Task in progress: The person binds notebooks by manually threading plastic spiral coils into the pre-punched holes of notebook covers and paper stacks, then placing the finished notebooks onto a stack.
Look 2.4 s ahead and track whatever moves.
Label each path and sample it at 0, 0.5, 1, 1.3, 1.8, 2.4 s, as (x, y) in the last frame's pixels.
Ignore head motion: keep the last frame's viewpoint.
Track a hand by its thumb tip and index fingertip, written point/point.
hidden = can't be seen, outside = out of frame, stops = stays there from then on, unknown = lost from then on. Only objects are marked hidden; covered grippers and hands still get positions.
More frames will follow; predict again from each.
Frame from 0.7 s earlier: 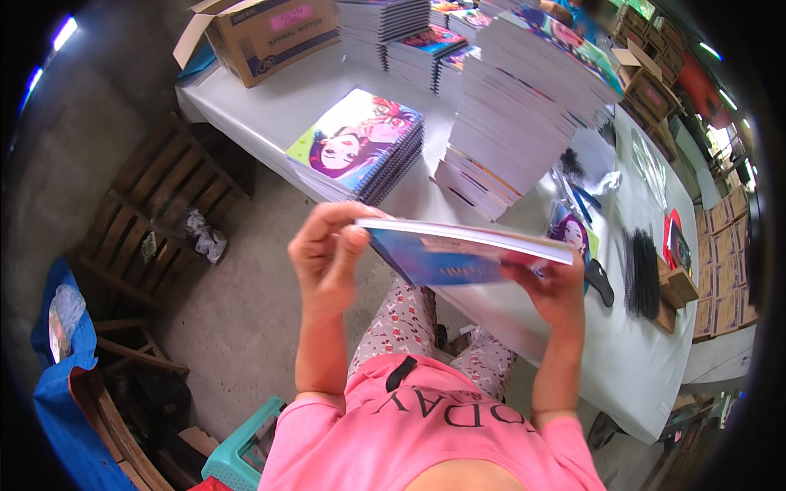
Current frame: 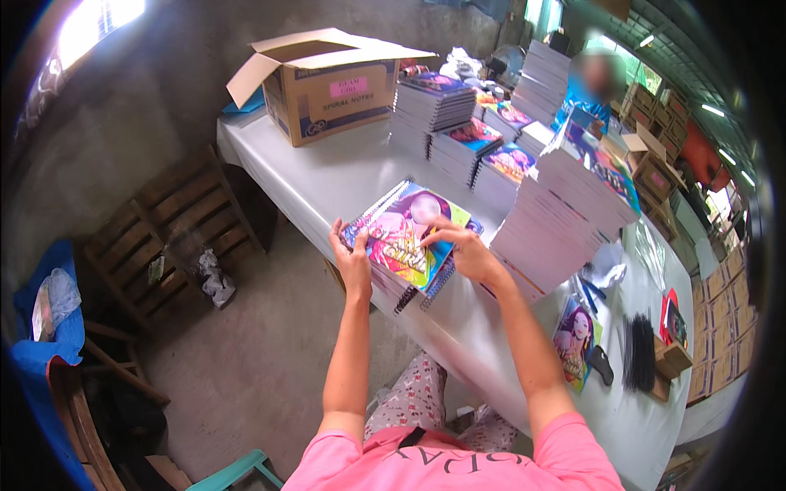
spiral notebook with colorful girl cover: (405, 233) (406, 225) (403, 227) (403, 227) (421, 225) (421, 225)
left hand: (355, 230)/(340, 221) (343, 214)/(351, 209) (336, 210)/(357, 211) (330, 210)/(354, 212) (318, 254)/(316, 236) (541, 368)/(548, 320)
right hand: (451, 245)/(426, 239) (489, 195)/(468, 194) (472, 200)/(456, 199) (458, 203)/(456, 204) (478, 321)/(478, 310) (567, 332)/(577, 321)

